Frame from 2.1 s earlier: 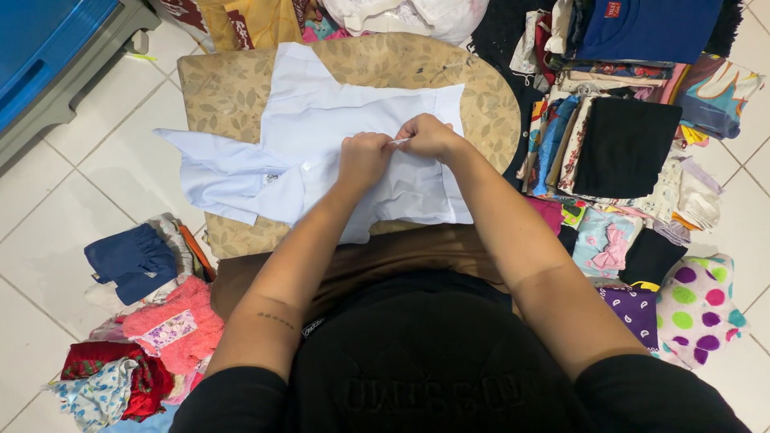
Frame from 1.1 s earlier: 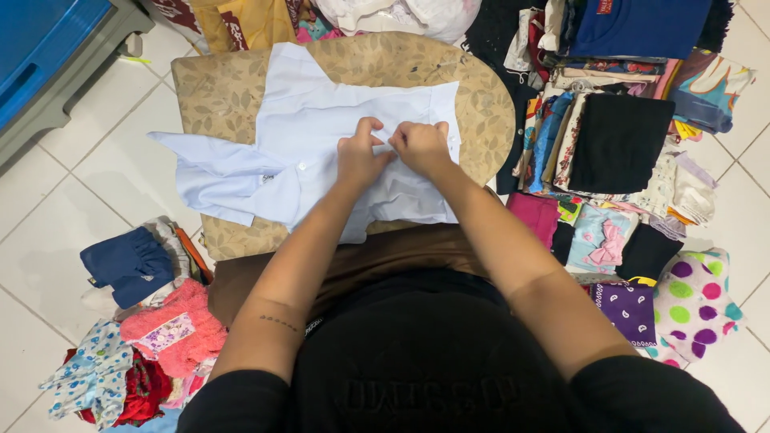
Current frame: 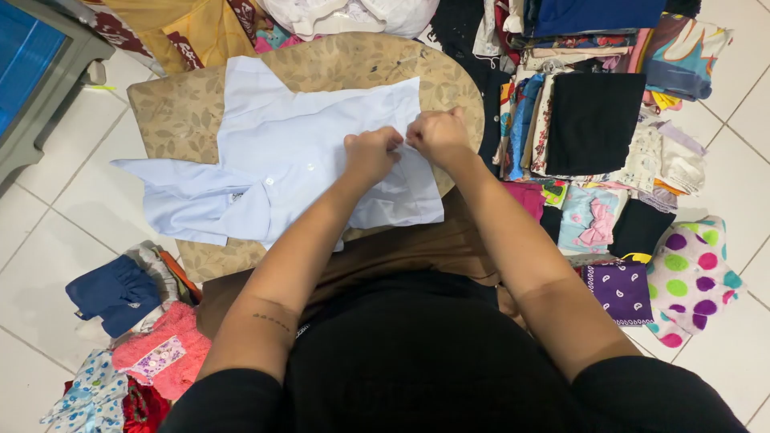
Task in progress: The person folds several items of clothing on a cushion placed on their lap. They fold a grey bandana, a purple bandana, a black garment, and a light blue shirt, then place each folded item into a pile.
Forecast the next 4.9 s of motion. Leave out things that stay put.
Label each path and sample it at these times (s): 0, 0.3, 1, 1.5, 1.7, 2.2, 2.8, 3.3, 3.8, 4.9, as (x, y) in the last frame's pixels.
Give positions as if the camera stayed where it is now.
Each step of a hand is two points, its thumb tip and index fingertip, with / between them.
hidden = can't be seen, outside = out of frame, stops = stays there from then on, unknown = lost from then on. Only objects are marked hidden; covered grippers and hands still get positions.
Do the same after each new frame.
left hand: (398, 156)/(399, 144) (400, 149)/(398, 141) (404, 147)/(404, 140) (401, 145)/(404, 140) (407, 143)/(407, 137) (408, 138)/(408, 130) stops
right hand: (411, 140)/(414, 141) (415, 144)/(413, 145) (417, 141)/(413, 144) (417, 141)/(412, 144) (419, 141)/(411, 143) (416, 133)/(409, 134) (410, 131)/(408, 130) (413, 131)/(411, 126) (415, 130)/(411, 126) (411, 134)/(425, 113)

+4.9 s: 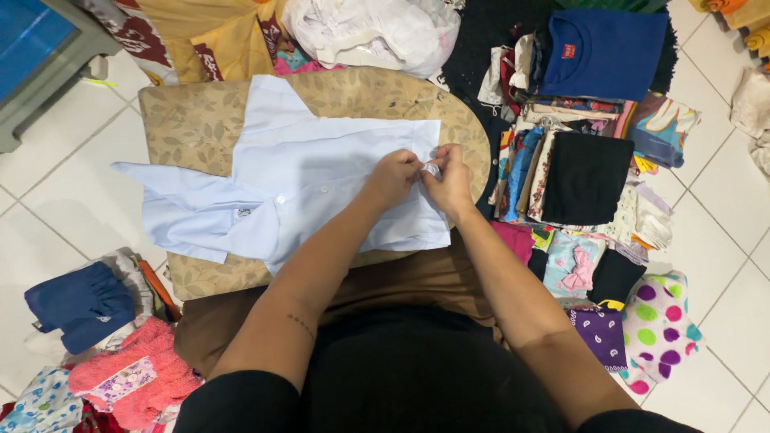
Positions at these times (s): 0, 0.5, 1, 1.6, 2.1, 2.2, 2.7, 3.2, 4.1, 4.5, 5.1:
right hand: (423, 172)/(439, 154) (420, 175)/(439, 160) (424, 174)/(439, 164) (423, 173)/(437, 160) (421, 172)/(436, 156) (421, 172)/(437, 158) (425, 171)/(441, 162) (431, 170)/(446, 152) (428, 175)/(444, 165) (437, 184)/(451, 168) (428, 190)/(428, 181)

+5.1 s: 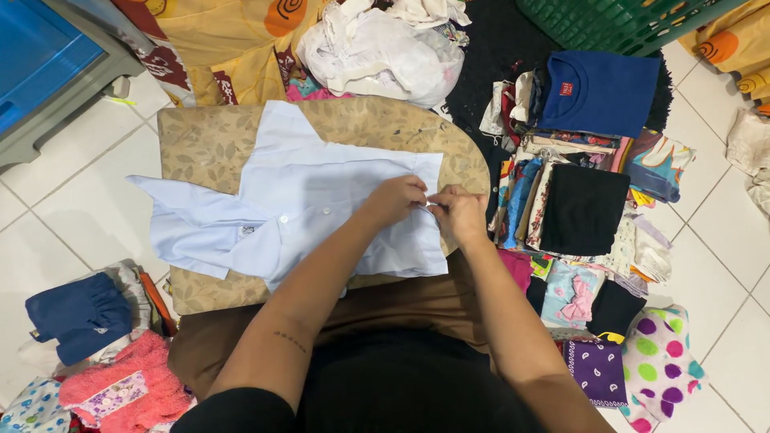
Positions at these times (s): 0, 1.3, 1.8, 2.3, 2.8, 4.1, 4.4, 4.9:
left hand: (419, 207)/(424, 204) (423, 200)/(421, 185) (421, 198)/(424, 182) (424, 202)/(423, 193) (426, 194)/(421, 184) (419, 198)/(422, 195) (430, 197)/(433, 191) (429, 195)/(432, 191)
right hand: (430, 212)/(430, 204) (430, 199)/(434, 196) (430, 198)/(433, 195) (434, 202)/(431, 193) (435, 200)/(440, 183) (432, 205)/(450, 200) (438, 198)/(456, 190) (436, 197)/(454, 191)

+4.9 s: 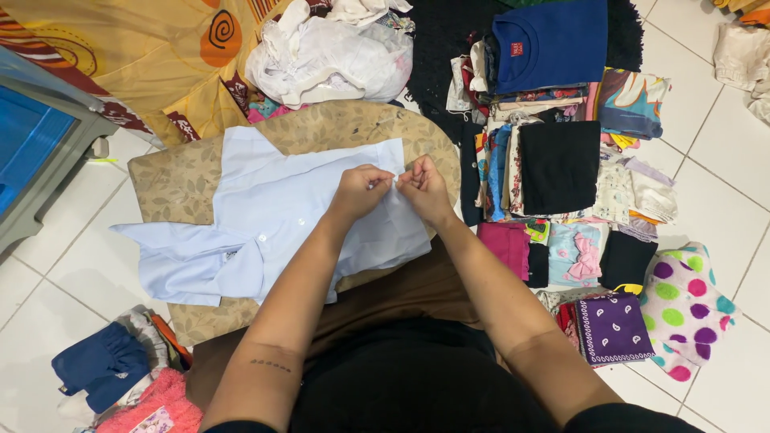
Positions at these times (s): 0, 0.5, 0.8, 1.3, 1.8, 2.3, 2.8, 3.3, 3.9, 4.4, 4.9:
light blue button-up shirt: (295, 219) (294, 219) (291, 221) (291, 219) (290, 220) (288, 221) (291, 240) (294, 244) (287, 236) (197, 97) (291, 211)
left hand: (388, 184)/(390, 179) (385, 188)/(387, 179) (383, 188)/(386, 180) (385, 187)/(384, 184) (388, 194)/(390, 183) (344, 262)/(322, 249) (283, 334)/(290, 308) (236, 196)/(226, 192) (195, 187)/(197, 194) (64, 158)/(55, 154) (245, 266)/(229, 269)
right hand: (398, 184)/(413, 174) (392, 184)/(406, 183) (392, 186)/(400, 186) (390, 182)/(392, 173) (398, 188)/(410, 169) (405, 180)/(419, 176) (407, 249)/(416, 202) (380, 162)/(396, 165) (367, 160)/(365, 154) (382, 81)/(401, 19) (395, 210)/(402, 198)

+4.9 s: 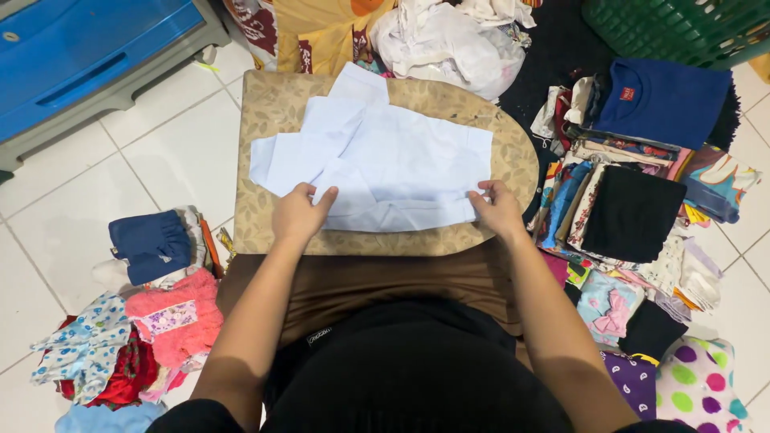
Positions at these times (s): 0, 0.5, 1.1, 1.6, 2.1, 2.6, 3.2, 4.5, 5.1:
light blue button-up shirt: (383, 162) (377, 164) (380, 161) (380, 185) (376, 199) (380, 198) (368, 181) (384, 167) (385, 152)
left hand: (330, 195)/(312, 194) (288, 176)/(277, 166) (287, 188)/(291, 162) (285, 184)/(275, 171) (273, 214)/(272, 210) (338, 219)/(319, 199) (288, 190)/(250, 176) (299, 225)/(310, 212) (314, 181)/(299, 163)
right hand: (473, 195)/(482, 187) (477, 189)/(491, 176) (353, 207)/(346, 191) (333, 165)/(323, 162) (345, 155)/(346, 153) (359, 149)/(365, 149) (337, 88)/(315, 59) (475, 220)/(472, 210) (473, 185)/(481, 188)

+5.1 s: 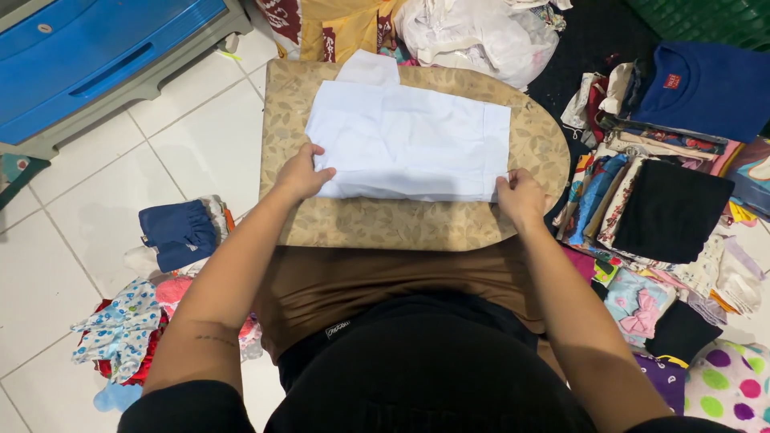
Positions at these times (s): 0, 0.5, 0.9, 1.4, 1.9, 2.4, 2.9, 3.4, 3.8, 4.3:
light blue button-up shirt: (407, 142) (406, 149) (407, 145) (405, 147) (403, 158) (404, 160) (406, 167) (408, 170) (409, 168) (402, 168)
left hand: (333, 171)/(317, 152) (340, 182)/(326, 162) (356, 184)/(353, 170) (357, 149)/(352, 136) (349, 83)/(341, 67) (314, 135)/(327, 128) (317, 173)/(326, 173) (356, 157)/(355, 155) (371, 172)/(373, 143) (400, 193)/(390, 148)
right hand: (498, 177)/(507, 181) (493, 185)/(504, 187) (466, 198)/(474, 194) (486, 150)/(487, 147) (484, 132)/(486, 115) (503, 145)/(501, 136) (509, 174)/(506, 171) (477, 151)/(483, 144) (429, 170)/(439, 135) (486, 157)/(508, 160)

